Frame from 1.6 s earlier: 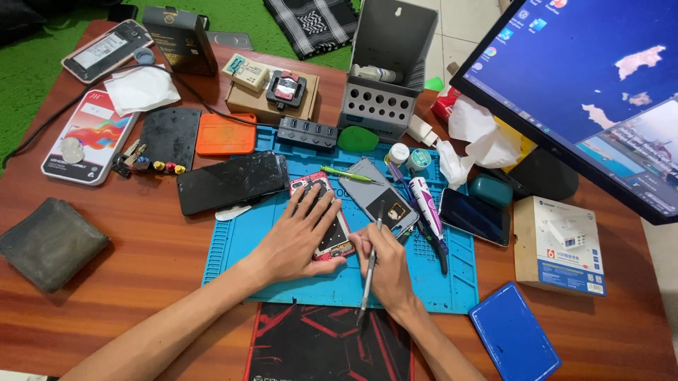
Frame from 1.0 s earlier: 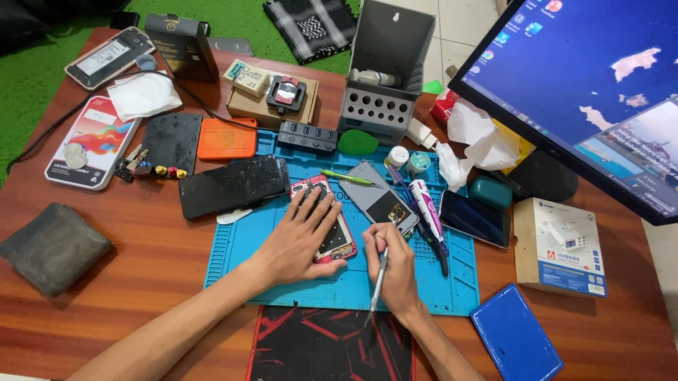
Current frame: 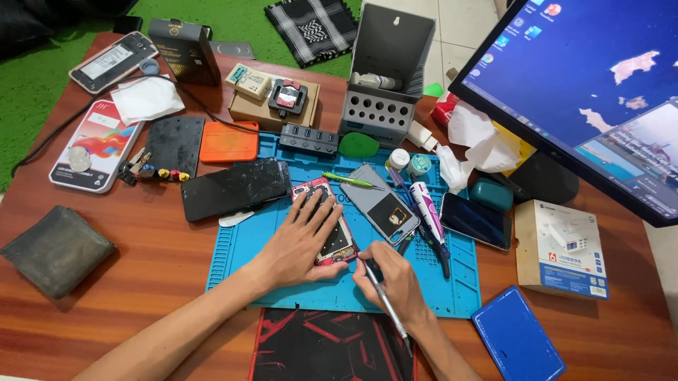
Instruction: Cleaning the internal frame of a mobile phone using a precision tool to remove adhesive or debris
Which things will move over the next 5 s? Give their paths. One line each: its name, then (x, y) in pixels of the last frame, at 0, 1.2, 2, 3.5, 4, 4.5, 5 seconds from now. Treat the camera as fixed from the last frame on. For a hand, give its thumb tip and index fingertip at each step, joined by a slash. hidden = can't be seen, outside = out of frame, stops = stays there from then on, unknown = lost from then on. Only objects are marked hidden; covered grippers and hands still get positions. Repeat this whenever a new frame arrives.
red phone frame: (324, 223) (325, 225) (324, 225) (333, 252) (334, 253) (336, 256) (338, 275)
silver precision knife: (382, 295) (386, 297) (381, 289) (381, 288) (381, 291) (379, 278) (386, 281)
left hand: (347, 268)/(343, 206) (334, 231)/(332, 205) (334, 232)/(334, 199) (345, 259)/(332, 216) (345, 250)/(331, 206) (340, 252)/(324, 210) (344, 271)/(335, 229)
right hand: (357, 265)/(362, 264) (358, 261)/(365, 264) (355, 260)/(362, 262) (358, 265)/(365, 266) (359, 263)/(366, 267) (353, 250)/(357, 254) (354, 250)/(358, 252)

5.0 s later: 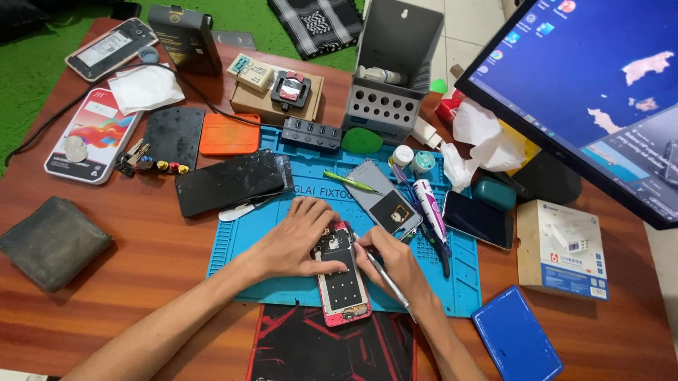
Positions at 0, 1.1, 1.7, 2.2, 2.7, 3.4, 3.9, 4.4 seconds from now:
red phone frame: (339, 273) (340, 273) (333, 284) (317, 252) stops
silver precision knife: (388, 279) (395, 268) (404, 273) (399, 282) (396, 278) (396, 276) (394, 276) (402, 285)
left hand: (346, 268)/(337, 226) (365, 292)/(361, 253) (358, 300)/(360, 267) (341, 267)/(339, 231) (344, 264)/(341, 234) stops
right hand: (356, 247)/(361, 250) (370, 248)/(372, 241) (378, 248)/(382, 245) (368, 256)/(372, 252) (366, 251)/(372, 253) (361, 246)/(367, 247) (360, 244)/(365, 246) (370, 255)/(376, 257)

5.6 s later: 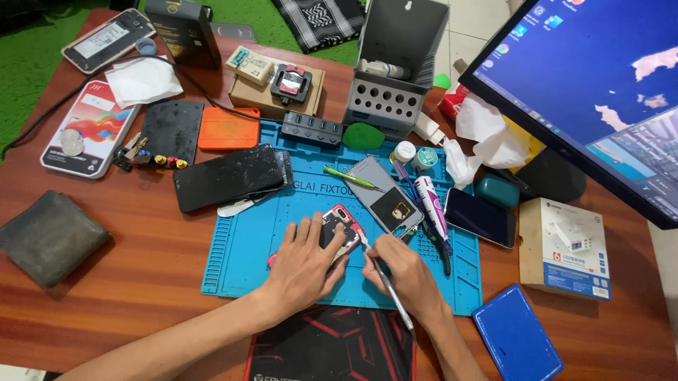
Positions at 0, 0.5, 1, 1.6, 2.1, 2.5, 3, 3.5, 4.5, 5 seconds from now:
red phone frame: (318, 246) (318, 245) (317, 244) (318, 245) (318, 244) (322, 253) (329, 220) stops
silver precision knife: (387, 284) (387, 283) (389, 287) (391, 282) (393, 283) (392, 283) (412, 269) (395, 287) (390, 275) (405, 273)
left hand: (346, 259)/(340, 228) (346, 260)/(340, 228) (346, 259)/(338, 228) (344, 254)/(334, 226) (346, 252)/(336, 226) (344, 256)/(326, 214) (326, 215)/(326, 196) stops
right hand: (364, 258)/(376, 264) (364, 259)/(375, 263) (366, 258)/(376, 263) (368, 251)/(371, 254) (365, 248)/(365, 249) (363, 246)/(364, 247) (390, 229)/(395, 228) (365, 255)/(372, 252) (365, 244)/(369, 246) (374, 244)/(379, 246)

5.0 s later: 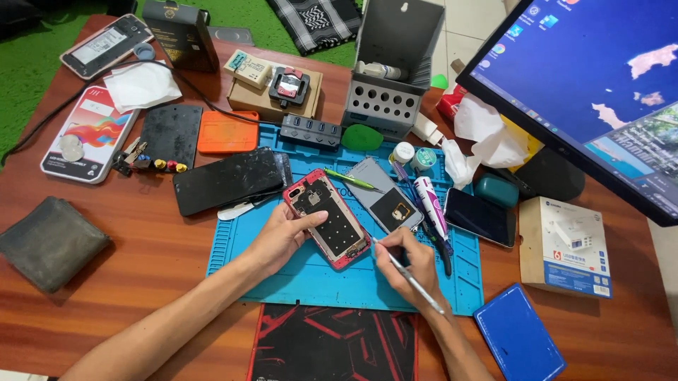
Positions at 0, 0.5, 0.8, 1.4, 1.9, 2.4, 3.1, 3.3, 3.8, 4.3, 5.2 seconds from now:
silver precision knife: (407, 274) (419, 268) (398, 292) (392, 278) (385, 280) (384, 285) (386, 283) (387, 286) stops
left hand: (328, 215)/(327, 194) (331, 218)/(331, 196) (328, 217)/(329, 198) (333, 220)/(336, 196) (336, 228)/(341, 204) stops
right hand: (376, 245)/(381, 248) (381, 243)/(386, 247) (368, 259)/(376, 259) (360, 244)/(364, 243) (359, 246)/(363, 246) stops

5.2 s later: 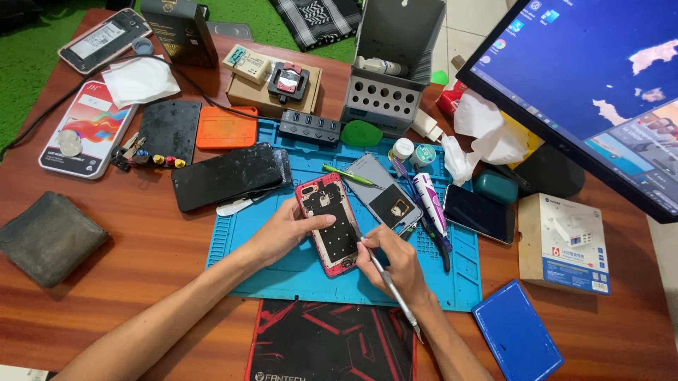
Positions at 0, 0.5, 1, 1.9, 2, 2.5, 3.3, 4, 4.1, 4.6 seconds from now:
silver precision knife: (389, 282) (387, 279) (386, 278) (387, 274) (388, 276) (384, 274) (384, 273) (384, 277) (384, 272) (387, 261)
right hand: (357, 245)/(362, 246) (356, 244)/(360, 245) (356, 243)/(361, 245) (357, 239)/(363, 241) (358, 239)/(362, 241) (354, 235)/(361, 239) (355, 236)/(359, 240) (356, 241)/(362, 243) (355, 236)/(360, 238) (369, 221)/(362, 212)

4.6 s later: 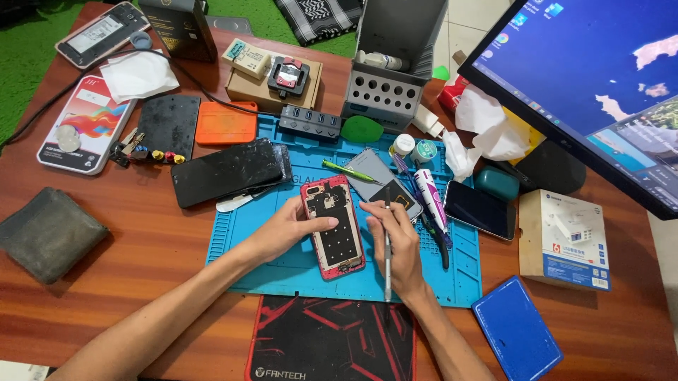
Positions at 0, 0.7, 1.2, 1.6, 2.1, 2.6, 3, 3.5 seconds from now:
red phone frame: (333, 228) (344, 242) stops
silver precision knife: (388, 257) (401, 259) (398, 257) (397, 259) (401, 260) (396, 257) (395, 259) (388, 263)
left hand: (338, 225)/(346, 206) (345, 245)/(357, 231) stops
right hand: (369, 217)/(362, 208) (360, 236)/(370, 240) (364, 226)/(368, 239) (361, 233)/(368, 239) (368, 229)/(370, 242) (363, 233)/(370, 241) (359, 231)/(367, 241) (358, 222)/(362, 239)

